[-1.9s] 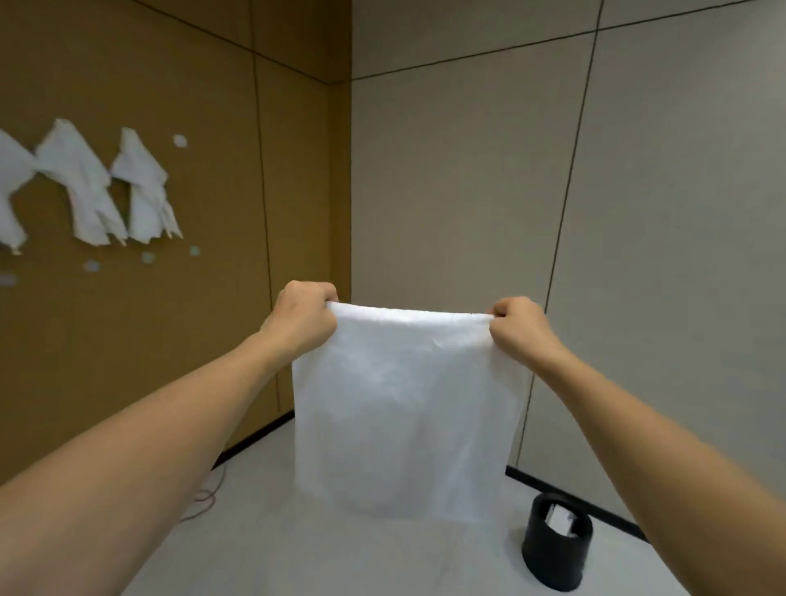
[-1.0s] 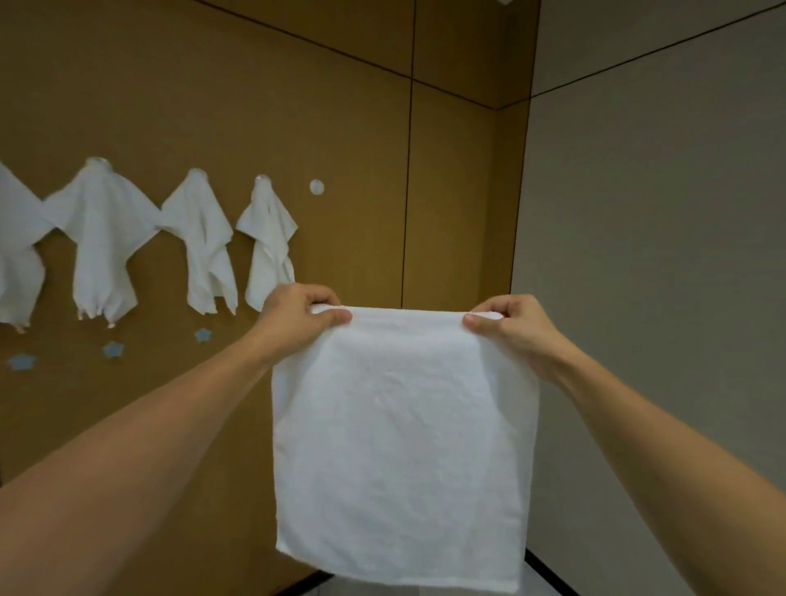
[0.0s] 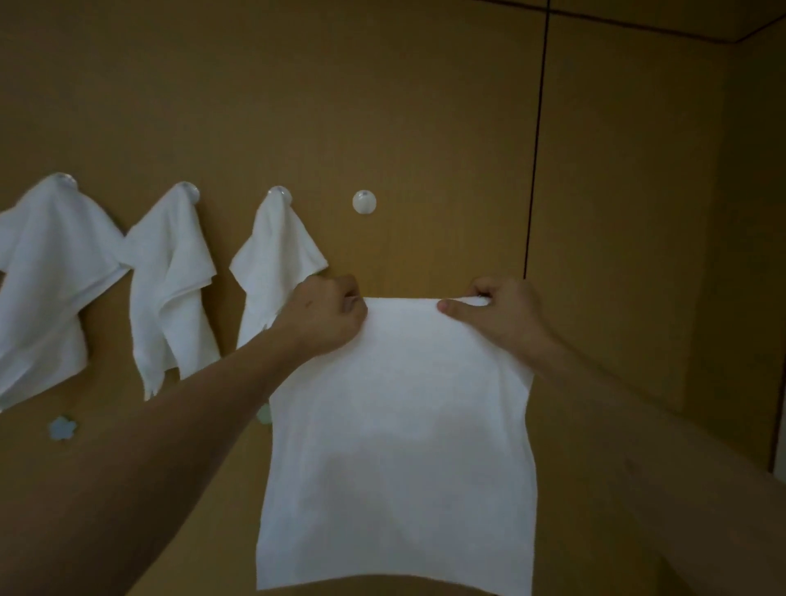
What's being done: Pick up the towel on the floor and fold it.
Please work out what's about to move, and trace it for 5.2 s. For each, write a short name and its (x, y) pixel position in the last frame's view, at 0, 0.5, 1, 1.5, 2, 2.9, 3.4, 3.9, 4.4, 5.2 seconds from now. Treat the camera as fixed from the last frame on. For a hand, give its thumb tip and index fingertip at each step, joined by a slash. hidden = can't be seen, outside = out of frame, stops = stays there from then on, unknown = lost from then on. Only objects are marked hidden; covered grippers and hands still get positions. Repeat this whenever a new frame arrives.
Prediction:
white towel: (399, 440) (364, 326) (360, 288) (375, 301) (364, 306) (305, 297) hidden hidden hidden hidden
left hand: (360, 295)/(352, 306) (348, 218)/(357, 221) (336, 195)/(344, 194) (359, 222)/(365, 239) (348, 249)/(350, 244) (534, 355)/(547, 317) unknown
right hand: (439, 301)/(469, 315) (400, 234)/(395, 233) (384, 198)/(378, 199) (370, 215)/(368, 230) (369, 248)/(373, 253) (571, 392)/(631, 341) unknown

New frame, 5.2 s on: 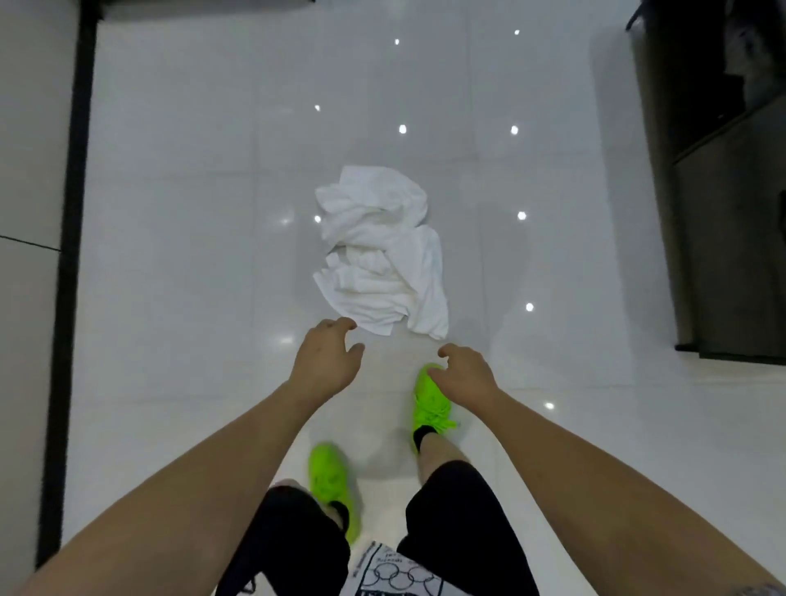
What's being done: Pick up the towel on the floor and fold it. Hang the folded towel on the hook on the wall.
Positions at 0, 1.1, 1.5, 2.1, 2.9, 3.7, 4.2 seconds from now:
white towel: (420, 278) (412, 259) (473, 178) outside outside outside outside
left hand: (359, 344)/(351, 325) (374, 289)/(374, 281) (550, 77)/(596, 54) unknown
right hand: (430, 370)/(442, 352) (427, 308)/(423, 302) (608, 58)/(601, 58) unknown

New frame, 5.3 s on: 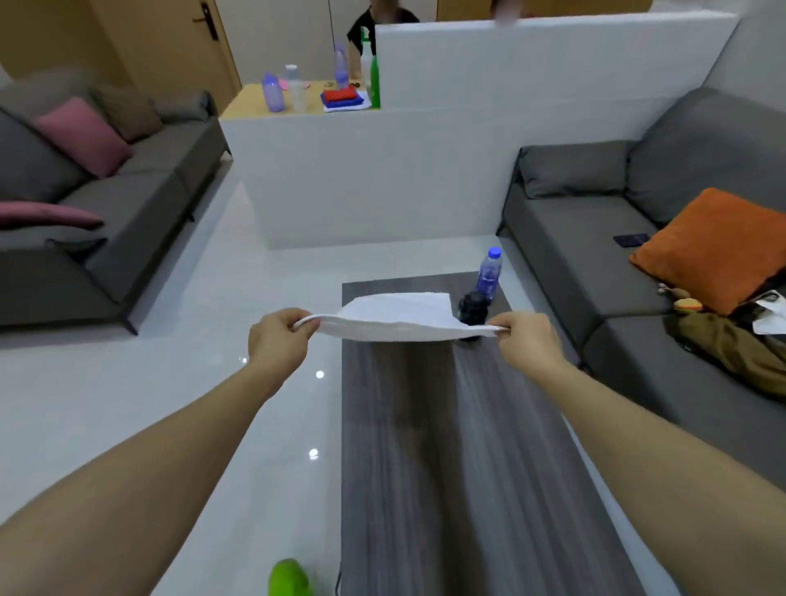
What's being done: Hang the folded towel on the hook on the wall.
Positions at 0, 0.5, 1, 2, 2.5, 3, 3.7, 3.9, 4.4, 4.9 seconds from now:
white towel: (399, 320) (426, 541) outside (431, 510) (426, 508) (430, 523) (410, 559) (349, 580) outside hidden
left hand: (315, 316)/(319, 321) outside outside (367, 571)/(346, 565) outside outside (213, 448)/(221, 459) (67, 458)/(62, 464) unknown
right hand: (510, 339)/(485, 328) outside outside (509, 569)/(516, 560) outside outside (595, 441)/(591, 450) (554, 404)/(551, 415) outside unknown

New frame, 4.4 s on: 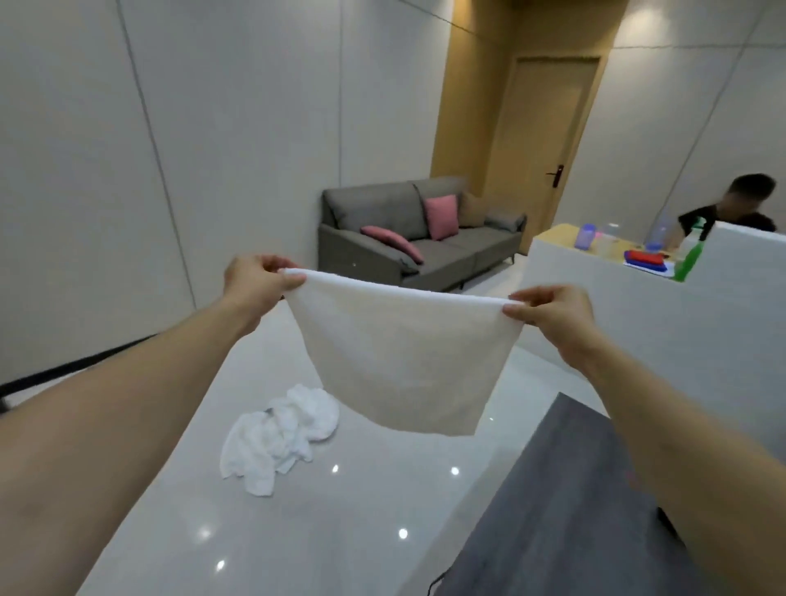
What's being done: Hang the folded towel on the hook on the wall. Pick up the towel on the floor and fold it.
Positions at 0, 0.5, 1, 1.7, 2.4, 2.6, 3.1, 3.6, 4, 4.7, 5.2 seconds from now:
white towel: (403, 350) outside hidden hidden hidden hidden hidden hidden hidden hidden hidden
left hand: (304, 279)/(297, 271) outside unknown
right hand: (501, 307)/(508, 300) (58, 264)/(70, 261) unknown

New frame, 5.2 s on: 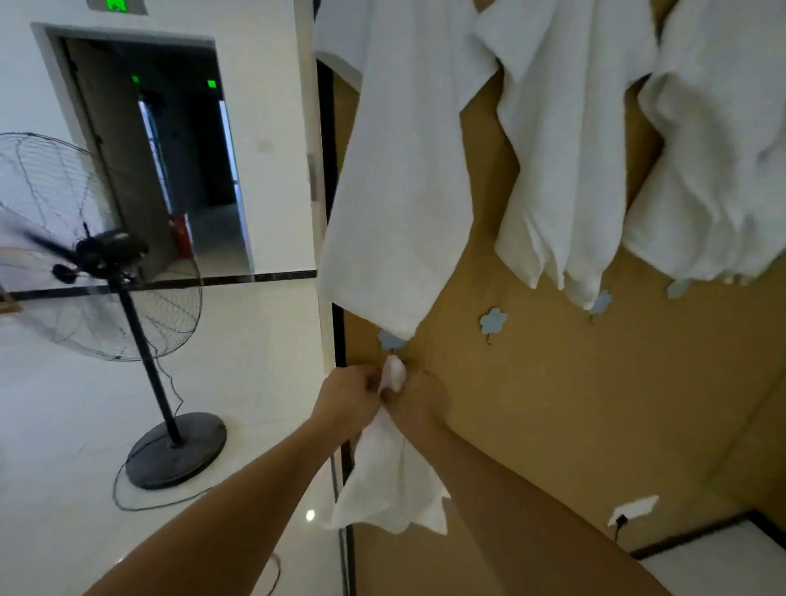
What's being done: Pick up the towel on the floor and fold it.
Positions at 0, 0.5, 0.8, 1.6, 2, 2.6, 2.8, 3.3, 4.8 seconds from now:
white towel: (391, 467) (317, 529) (317, 529) hidden hidden hidden hidden hidden hidden
left hand: (372, 385)/(382, 398) (421, 385)/(436, 369) (630, 482)/(648, 446) unknown
right hand: (388, 374)/(396, 383) (441, 434)/(484, 401) (662, 547)/(726, 502) unknown

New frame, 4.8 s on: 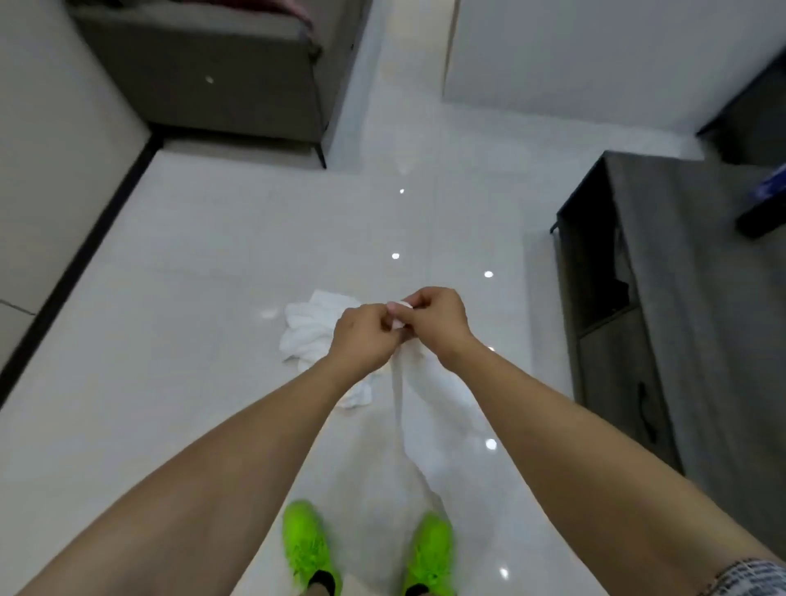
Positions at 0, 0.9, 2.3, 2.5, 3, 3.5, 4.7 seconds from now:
white towel: (440, 412) outside outside outside outside outside outside
left hand: (418, 325)/(400, 337) outside outside outside outside outside outside
right hand: (388, 308)/(400, 315) outside outside outside outside outside outside

